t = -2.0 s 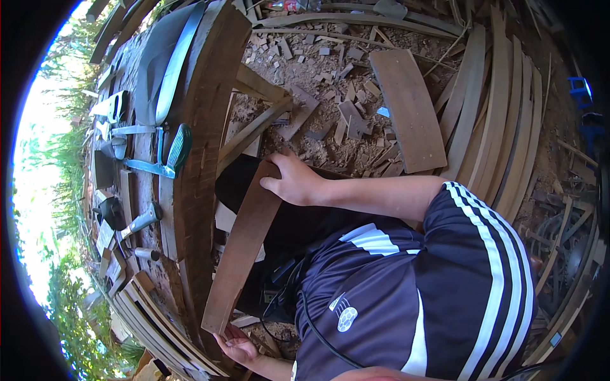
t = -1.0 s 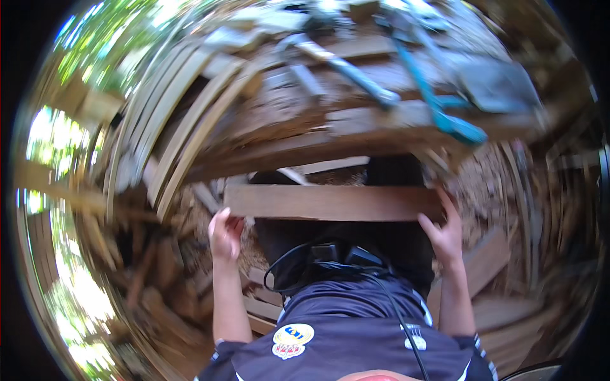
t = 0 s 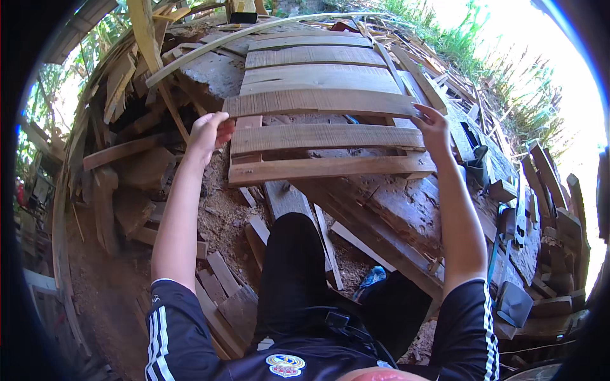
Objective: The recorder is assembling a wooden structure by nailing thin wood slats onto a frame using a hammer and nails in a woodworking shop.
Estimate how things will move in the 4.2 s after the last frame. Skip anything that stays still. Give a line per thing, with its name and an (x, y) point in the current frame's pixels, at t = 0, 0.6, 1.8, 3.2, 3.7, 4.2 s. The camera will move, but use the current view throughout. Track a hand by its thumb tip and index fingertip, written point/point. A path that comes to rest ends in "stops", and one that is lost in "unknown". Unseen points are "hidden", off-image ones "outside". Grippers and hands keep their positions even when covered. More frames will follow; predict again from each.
brown wooden slat: (321, 101) (335, 110) (324, 132) (326, 144) (330, 142) (342, 135)
slatted wooden frame: (319, 81) (319, 81) (330, 100) (336, 96) (303, 108) (303, 108)
left hand: (224, 114)/(227, 120) (224, 119)/(229, 124) (209, 143)/(207, 145) (199, 153)/(203, 156) (199, 149)/(203, 152) (345, 136)/(342, 110)
right hand: (411, 121)/(414, 107) (402, 126)/(403, 127) (418, 149)/(415, 145) (413, 147)/(416, 157) (411, 145)/(410, 150) (406, 141)/(409, 148)

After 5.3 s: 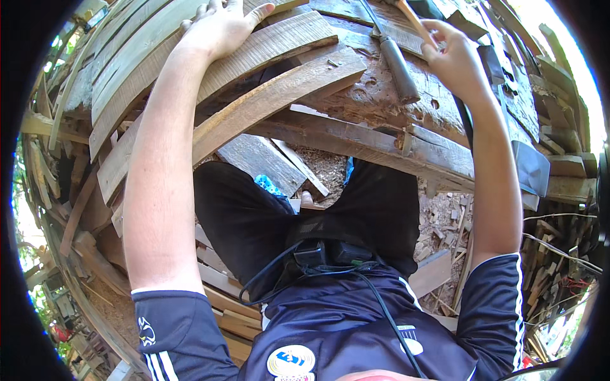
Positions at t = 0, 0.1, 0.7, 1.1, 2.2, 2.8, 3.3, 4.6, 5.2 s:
brown wooden slat: (152, 65) (148, 67) (143, 72) (149, 69) (147, 76) (137, 85) (138, 84) (151, 75) (143, 88)
claw hammer: (434, 46) (445, 47) (448, 47) (455, 57) (389, 56) (464, 17) outside (468, 21) (376, 20)
left hand: (274, 2)/outside (272, 2)/outside (262, 6)/outside (268, 5)/outside (268, 9)/outside (252, 14)/outside (260, 15)/outside (249, 21)/outside (247, 27)/outside
right hand: (427, 42)/(424, 22) (420, 19)/outside outside outside outside unknown

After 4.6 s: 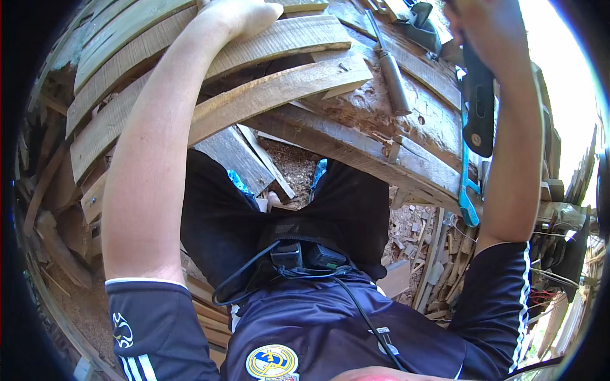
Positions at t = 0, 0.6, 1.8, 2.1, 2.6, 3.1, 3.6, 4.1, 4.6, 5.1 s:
brown wooden slat: (146, 45) (127, 63) (120, 74) (120, 74) (175, 29) stops
claw hammer: (472, 52) (379, 32) (153, 70) (157, 77) (161, 85) (170, 87) (139, 99) (134, 105) (137, 110) (130, 100)
left hand: (250, 12)/outside (244, 19)/outside (134, 164)/(168, 152) (110, 158)/(124, 148) (100, 109)/(99, 101) (112, 138)/(120, 148) (141, 176)/(161, 157) (148, 174)/(184, 158) (147, 190)/(184, 166) (140, 180)/(178, 161)
right hand: outside (355, 21)/outside (131, 86)/(118, 49) (136, 90)/(139, 69) (139, 90)/(149, 76) (146, 88)/(158, 77) (135, 111)/(100, 78) (137, 115)/(100, 79) (142, 122)/(108, 79) (126, 114)/(89, 75)

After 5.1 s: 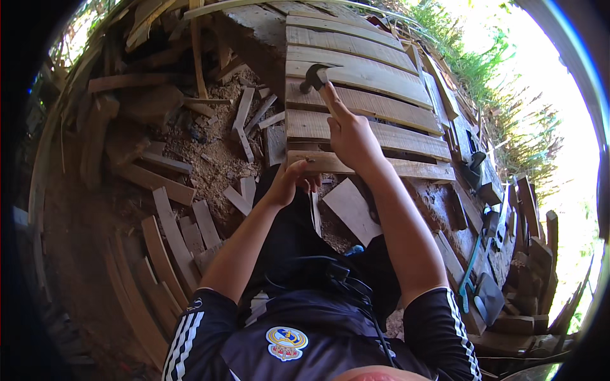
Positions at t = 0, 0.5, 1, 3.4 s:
claw hammer: (341, 119) (338, 105) (342, 108) (396, 93)
left hand: (301, 159)/(319, 172) (314, 161)/(327, 171) (315, 161)/(327, 169) (272, 155)/(324, 147)
right hand: (330, 122)/(333, 81) (332, 106)/(328, 96) (333, 114)/(339, 109) (379, 82)/(379, 72)

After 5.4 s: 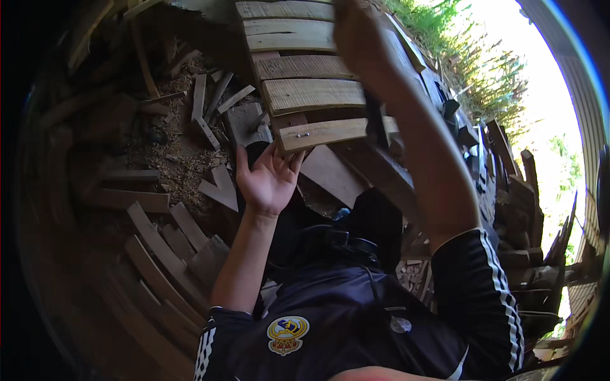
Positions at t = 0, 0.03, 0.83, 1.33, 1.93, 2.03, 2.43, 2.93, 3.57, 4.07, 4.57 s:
claw hammer: (360, 52) (334, 59) (417, 168) (424, 205) (416, 208) (416, 196) (376, 116) (393, 108) (432, 153) (445, 126) (430, 111)
left hand: (234, 146)/(289, 132) (235, 143)/(290, 130) (257, 95)/(254, 111) (249, 88)/(242, 95) (252, 92)/(241, 96) (255, 92)/(248, 96) (258, 93)/(254, 100) (255, 99)/(254, 107) unknown
right hand: (330, 33)/(327, 21) (320, 51)/(314, 33) (410, 161)/(405, 174) (422, 203)/(414, 212) (411, 206)/(405, 213) (410, 195)/(402, 191) (353, 117)/(349, 73) (369, 106)/(366, 64) (424, 149)/(428, 126) (414, 84)/(412, 73) (425, 74)/(419, 49)

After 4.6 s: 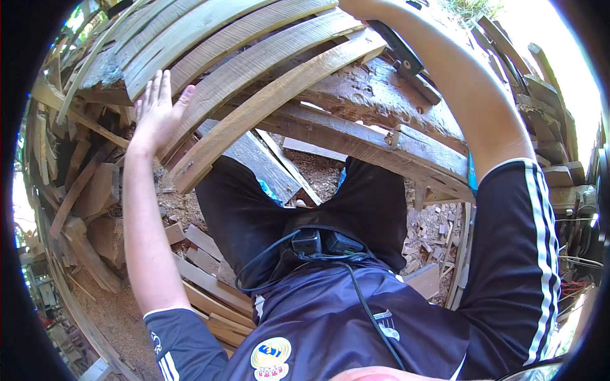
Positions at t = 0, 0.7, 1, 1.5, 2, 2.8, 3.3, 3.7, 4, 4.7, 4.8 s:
brown wooden slat: hidden (240, 36) (237, 38) (245, 33) (239, 32) (247, 55) (252, 64) (254, 64) (253, 47) (251, 35) (244, 36)
slatted wooden frame: (200, 24) (200, 24) (200, 24) (200, 24) (200, 24) (182, 20) (186, 14) (212, 15) (227, 6) outside outside
claw hammer: (379, 29) (454, 91) (470, 134) (482, 145) (481, 140) (485, 148) stops
right hand: outside (444, 89)/(436, 56) (466, 133)/(464, 104) (476, 144)/(484, 120) (474, 135)/(477, 119) (403, 136)/(404, 125) (411, 144)/(412, 134) (407, 141)/(406, 128) (401, 144)/(402, 134) (389, 147)/(387, 141) (386, 149)/(385, 142)

